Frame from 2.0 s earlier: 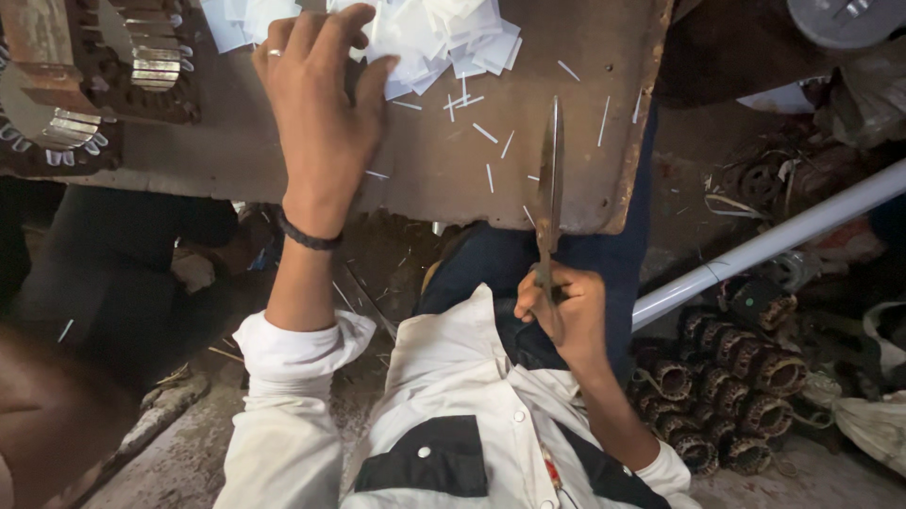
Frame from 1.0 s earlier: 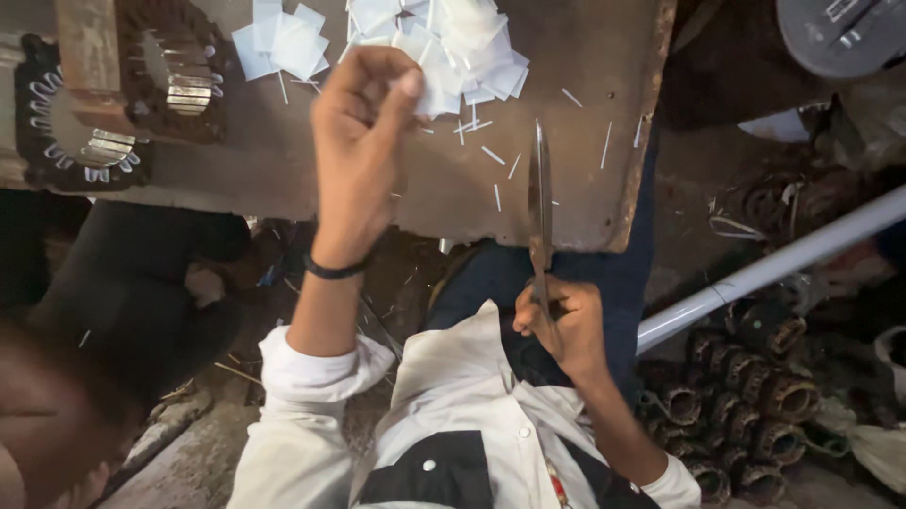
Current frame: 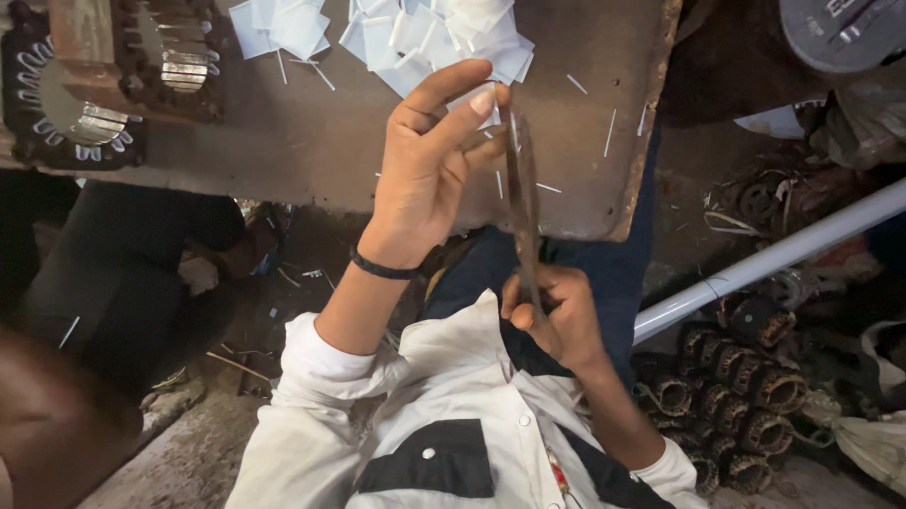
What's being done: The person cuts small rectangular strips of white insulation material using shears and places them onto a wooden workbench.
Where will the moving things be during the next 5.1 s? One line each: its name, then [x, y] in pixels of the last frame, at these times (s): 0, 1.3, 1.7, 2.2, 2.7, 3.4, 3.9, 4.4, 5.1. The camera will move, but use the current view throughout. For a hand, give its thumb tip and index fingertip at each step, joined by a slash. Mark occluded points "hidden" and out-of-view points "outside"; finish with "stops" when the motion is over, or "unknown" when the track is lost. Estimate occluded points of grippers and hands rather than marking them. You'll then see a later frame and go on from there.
large metal shears: [525, 219] [532, 215] [527, 221] [528, 226] [541, 227] [553, 219] [554, 221] [550, 219] [544, 218]
white insulation piece: [477, 106] [471, 102] [471, 103] [496, 127] hidden hidden hidden hidden hidden
white insulation piece: hidden hidden hidden hidden hidden hidden [424, 78] [405, 74] [465, 83]
left hand: [479, 107]/[488, 68] [465, 93]/[479, 75] [481, 103]/[484, 67] [509, 132]/[513, 96] [349, 65]/[354, 18] [418, 72]/[408, 17] [443, 94]/[422, 39] [425, 88]/[405, 48] [461, 98]/[465, 62]
right hand: [518, 323]/[515, 311] [516, 320]/[522, 305] [517, 326]/[516, 309] [520, 332]/[517, 312] [520, 295]/[522, 313] [524, 288]/[530, 301] [519, 287]/[526, 301] [519, 282]/[523, 297] [511, 294]/[523, 301]

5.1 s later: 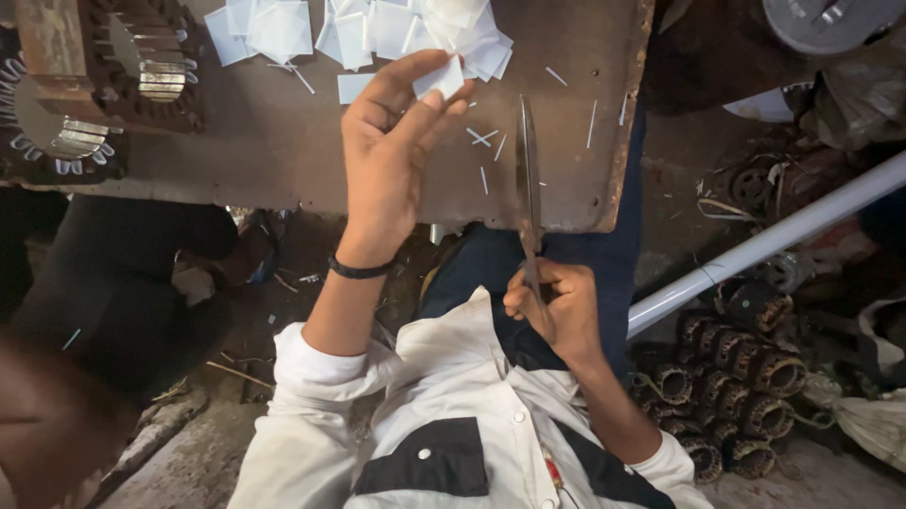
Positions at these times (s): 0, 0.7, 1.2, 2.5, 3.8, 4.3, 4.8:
large metal shears: [529, 212] [514, 218] [509, 221] [515, 221] [536, 212] stops
white insulation piece: [440, 81] [459, 115] [469, 123] [447, 112] hidden hidden hidden
white insulation piece: [358, 88] [358, 88] [358, 88] [358, 88] [358, 88] [380, 122] hidden
left hand: [436, 96]/[439, 59] [462, 111]/[474, 85] [475, 125]/[479, 88] [455, 113]/[459, 84] [320, 67]/[308, 31] [387, 138]/[371, 112] [354, 86]/[336, 37]
right hand: [500, 290]/[513, 296] [500, 322]/[509, 306] [504, 324]/[504, 311] [503, 326]/[509, 308] [507, 282]/[517, 302] stops

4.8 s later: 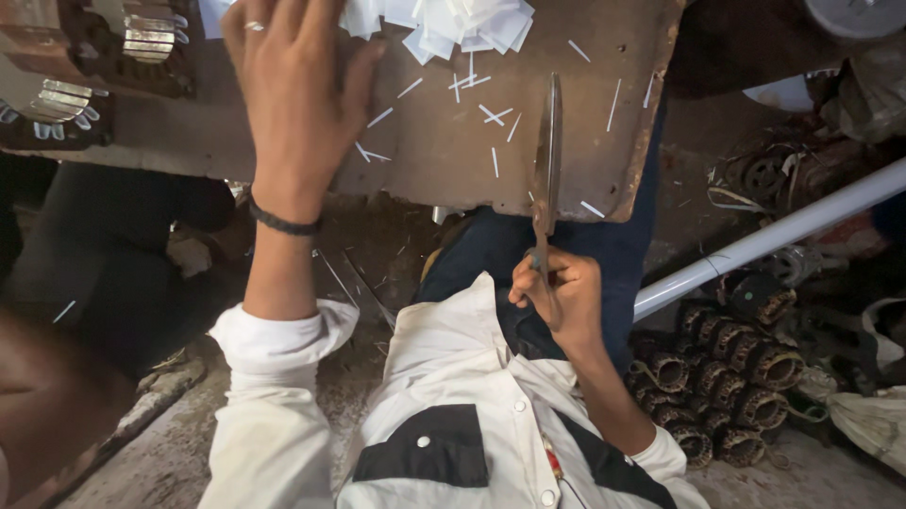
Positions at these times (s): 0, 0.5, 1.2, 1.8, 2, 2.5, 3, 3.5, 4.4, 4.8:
large metal shears: [545, 195] [551, 196] [534, 196] [515, 210] [527, 207] [523, 205] [529, 205] [527, 208] [522, 208] [517, 213]
white insulation piece: hidden hidden [464, 83] [476, 89] [494, 101] [477, 93] [478, 92] [470, 93] [484, 101] [481, 118]
left hand: [362, 51]/outside [362, 58]/[376, 20] [450, 85]/[463, 51] [483, 89]/[488, 43] [504, 108]/[510, 64] [476, 90]/[489, 75] [471, 91]/[485, 51] [469, 84]/[480, 42] [494, 108]/[499, 64] [492, 121]/[496, 86]
right hand: [510, 266]/[518, 282] [514, 265]/[520, 279] [511, 304]/[517, 290] [509, 320]/[511, 301] [521, 318]/[517, 298] [497, 299]/[515, 297] [514, 311]/[520, 296] [517, 314]/[515, 296] [515, 315]/[514, 298] [491, 294]/[512, 299]

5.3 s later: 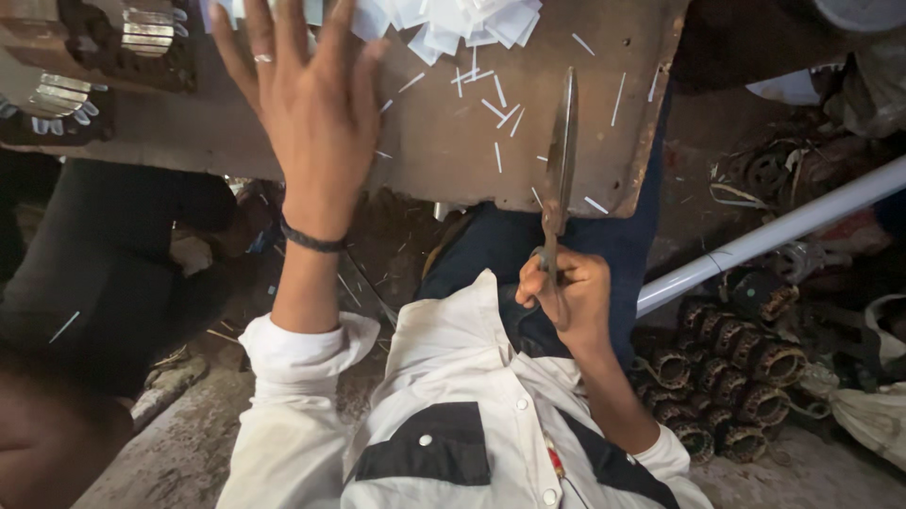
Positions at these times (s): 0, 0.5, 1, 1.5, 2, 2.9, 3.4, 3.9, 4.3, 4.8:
large metal shears: [555, 194] [566, 194] [556, 182] [512, 203] [513, 203] [533, 199] [525, 203] [511, 213] [518, 206] [554, 197]
white insulation piece: hidden [449, 174] [442, 110] [450, 64] [470, 80] [475, 99] [456, 85] [465, 88] [484, 110] hidden
left hand: [365, 49]/outside [462, 201]/[443, 183] [445, 110]/[454, 82] [459, 65]/[462, 11] [478, 81]/[481, 34] [468, 80]/[446, 63] [461, 87]/[470, 50] [476, 90]/[473, 34] [498, 112]/[501, 74] [321, 33]/outside
right hand: [517, 268]/[525, 280] [527, 273]/[531, 280] [527, 284]/[529, 277] [510, 313]/[507, 293] [513, 315]/[509, 294] [506, 279]/[521, 292] [517, 309]/[515, 293] [513, 322]/[508, 299] [494, 303]/[513, 294] [524, 267]/[529, 285]

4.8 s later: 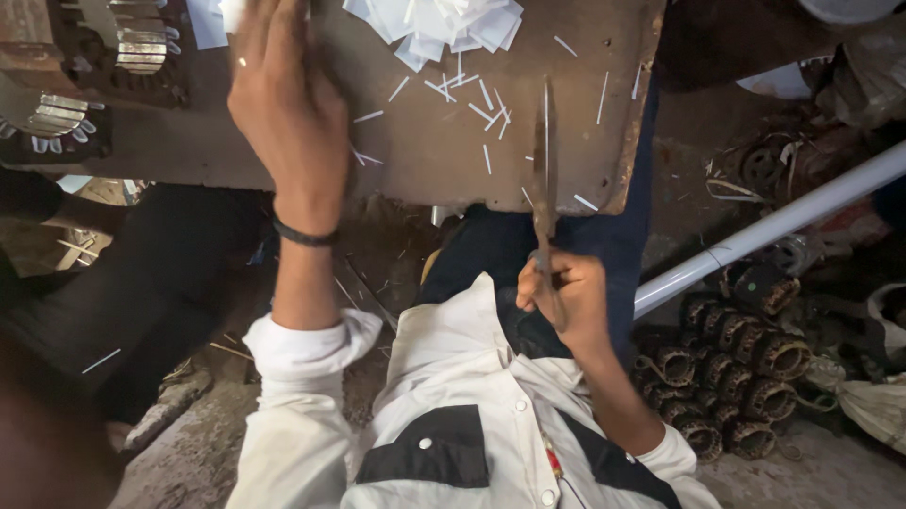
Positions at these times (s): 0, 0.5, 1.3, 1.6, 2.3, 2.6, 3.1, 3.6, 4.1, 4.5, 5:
large metal shears: [544, 199] [547, 200] [543, 199] [538, 192] [530, 201] [514, 208] [522, 205] [532, 200] [527, 203] [511, 210] [513, 208]
white insulation piece: hidden hidden hidden [448, 51] [461, 89] [450, 84] [486, 108] [487, 109] [469, 91] [464, 89] [469, 113]
left hand: [308, 50]/outside [400, 24]/outside [375, 6]/[369, 5] [440, 83]/[427, 26] [461, 85]/[474, 57] [456, 88]/[462, 47] [495, 111]/[497, 72] [479, 86]/[457, 84] [467, 89]/[480, 62] [467, 90]/[469, 47] [488, 111]/[491, 80]
right hand: [517, 270]/[523, 287] [517, 271]/[523, 285] [511, 270]/[521, 280] [510, 277]/[521, 281] [514, 304]/[519, 291] [506, 314]/[512, 295] [518, 310]/[517, 295] [507, 282]/[523, 291] [516, 311]/[520, 292] [511, 315]/[512, 296] [493, 292]/[512, 298]

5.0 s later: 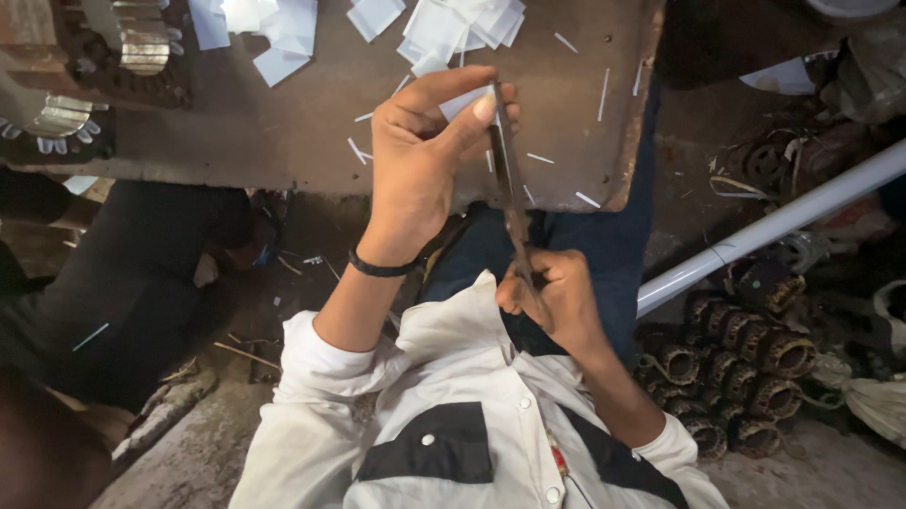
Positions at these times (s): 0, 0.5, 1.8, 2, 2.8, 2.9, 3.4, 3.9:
large metal shears: [512, 204] [560, 189] [514, 201] [507, 206] [530, 198] [538, 195] [522, 200] [509, 207]
white insulation piece: [467, 105] hidden [296, 88] stops
white insulation piece: hidden [436, 84] [450, 75] [456, 83] [472, 107] [461, 106] [461, 95] [466, 100]
left hand: [486, 104]/[490, 73] [362, 81]/[357, 24] [455, 79]/[461, 40] [466, 82]/[468, 37] [464, 83]/[448, 69] [453, 85]/[438, 64] [462, 98]/[469, 69] [472, 102]/[474, 62]
right hand: [493, 287]/[512, 294] [526, 264]/[535, 280] [509, 308]/[512, 295] [507, 313]/[508, 297] [506, 275]/[518, 287] [512, 275]/[524, 285] [508, 305]/[519, 290] [510, 316]/[508, 295]

